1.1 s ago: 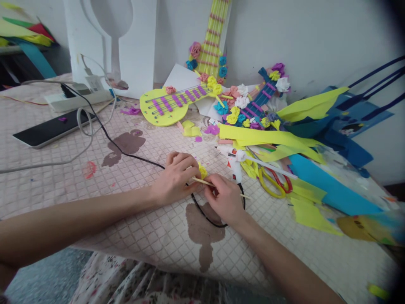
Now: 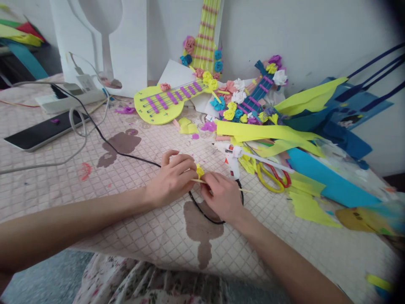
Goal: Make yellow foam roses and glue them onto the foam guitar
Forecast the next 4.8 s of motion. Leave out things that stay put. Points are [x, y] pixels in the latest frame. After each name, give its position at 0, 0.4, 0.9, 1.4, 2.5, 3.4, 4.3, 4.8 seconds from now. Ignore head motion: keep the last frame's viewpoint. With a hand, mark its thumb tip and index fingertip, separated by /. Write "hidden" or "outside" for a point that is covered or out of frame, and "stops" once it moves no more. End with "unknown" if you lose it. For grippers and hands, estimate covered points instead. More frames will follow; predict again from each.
thin wooden skewer: [221, 186] [222, 187] [222, 187] [229, 190] [228, 188] [234, 190] [233, 191] [226, 188]

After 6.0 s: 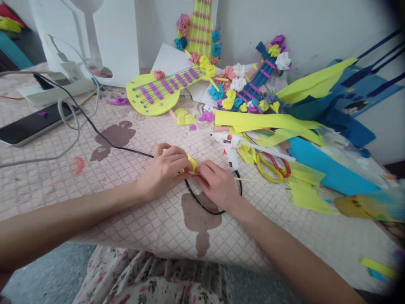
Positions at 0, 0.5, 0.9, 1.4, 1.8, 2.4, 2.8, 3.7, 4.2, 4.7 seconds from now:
thin wooden skewer: [221, 177] [224, 178] [224, 179] [223, 179] [225, 180] [226, 181] [225, 182] [226, 184] [225, 185] [226, 187]

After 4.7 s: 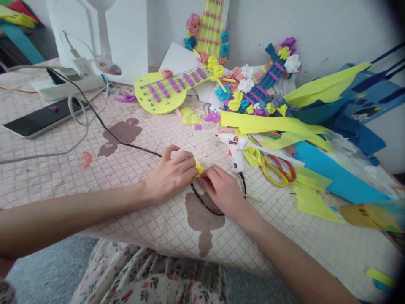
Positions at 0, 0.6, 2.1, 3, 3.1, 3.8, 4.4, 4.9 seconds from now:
thin wooden skewer: [232, 188] [275, 178] [275, 189] stops
white hot glue gun: [236, 149] [236, 149] [233, 178] [232, 178] [233, 177] [237, 175] [239, 173] [244, 167]
left hand: [197, 172]/[195, 175] [194, 172]/[193, 175] [194, 174]/[192, 174] [195, 175]/[193, 175] [195, 175]/[193, 175] [195, 172]/[191, 172] [194, 171]/[194, 167] [193, 171]/[192, 168]
right hand: [203, 179]/[204, 182] [258, 170]/[260, 171] [229, 192]/[228, 191] [228, 191]/[227, 189] [229, 191]/[228, 189] [233, 188]/[237, 190] [235, 186]/[243, 190] [238, 180]/[242, 185]

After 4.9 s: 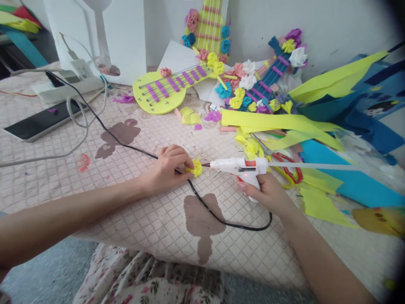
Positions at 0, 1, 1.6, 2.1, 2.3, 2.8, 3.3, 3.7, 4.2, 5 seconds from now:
small yellow foam rose: [196, 168] [196, 167] [196, 167] [195, 167] [196, 166] [196, 166] [196, 166] [196, 166] [196, 168] [195, 156]
white hot glue gun: [246, 169] [245, 150] stops
left hand: [192, 173]/[191, 170] [192, 173]/[191, 171] [191, 172]/[191, 170] [192, 173]/[191, 171] [192, 173]/[191, 171] [193, 173]/[192, 171] [192, 170]/[191, 171] [192, 174]/[191, 171] [190, 172]/[191, 170] [189, 161]/[190, 158]
right hand: [239, 182]/[244, 188] [242, 171]/[249, 159] [239, 178]/[249, 189] [203, 172]/[205, 165] [200, 172]/[204, 163] [200, 173]/[201, 165] [199, 174]/[201, 165] [199, 175]/[200, 165] [206, 171]/[206, 165] [217, 172]/[214, 171]

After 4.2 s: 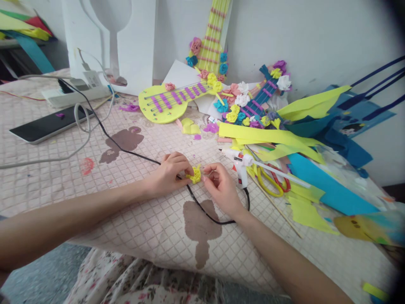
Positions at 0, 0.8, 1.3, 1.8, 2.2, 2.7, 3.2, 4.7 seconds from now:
small yellow foam rose: [196, 175] [195, 164] [200, 155] [196, 162] [195, 166] stops
thin wooden skewer: [270, 199] [270, 199] [270, 199] [270, 199] [270, 199] [270, 199] [270, 199] [275, 192]
left hand: [190, 179]/[191, 177] [190, 168]/[191, 166] [194, 160]/[196, 160] [189, 167]/[192, 166] [188, 169]/[191, 169] [187, 169]/[191, 168] [189, 172]/[193, 171] [189, 169]/[191, 168]
right hand: [205, 178]/[205, 173] [215, 179]/[213, 179] [211, 181]/[209, 181] [210, 180]/[209, 176] [211, 181]/[207, 184] [209, 183]/[206, 187] [209, 180]/[209, 168] [263, 185]/[263, 186]

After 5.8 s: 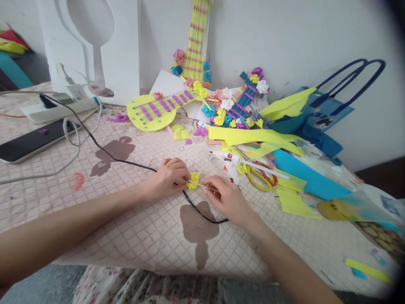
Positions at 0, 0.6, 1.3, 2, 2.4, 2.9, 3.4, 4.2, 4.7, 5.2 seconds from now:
small yellow foam rose: [194, 180] [194, 182] [193, 181] [191, 182] [191, 182] [191, 181] [192, 181] [191, 178] [186, 172] [184, 171]
thin wooden skewer: [221, 193] [211, 190] [211, 191] [212, 189] [214, 187] [211, 190] [211, 192] [210, 195] [211, 195] [210, 184]
left hand: [187, 184]/[189, 184] [189, 186]/[190, 185] [190, 185]/[190, 182] [190, 188]/[195, 176] [190, 192]/[195, 172] [189, 187]/[195, 176] [188, 180]/[194, 182] [189, 173]/[190, 175] [182, 158]/[181, 161] [186, 162]/[186, 164]
right hand: [207, 191]/[202, 187] [194, 191]/[194, 186] [197, 190]/[194, 187] [197, 190]/[197, 182] [203, 184]/[200, 181] [198, 189]/[195, 182] [199, 191]/[194, 185] [192, 196]/[186, 189] [192, 196]/[186, 190] [198, 182]/[194, 178]

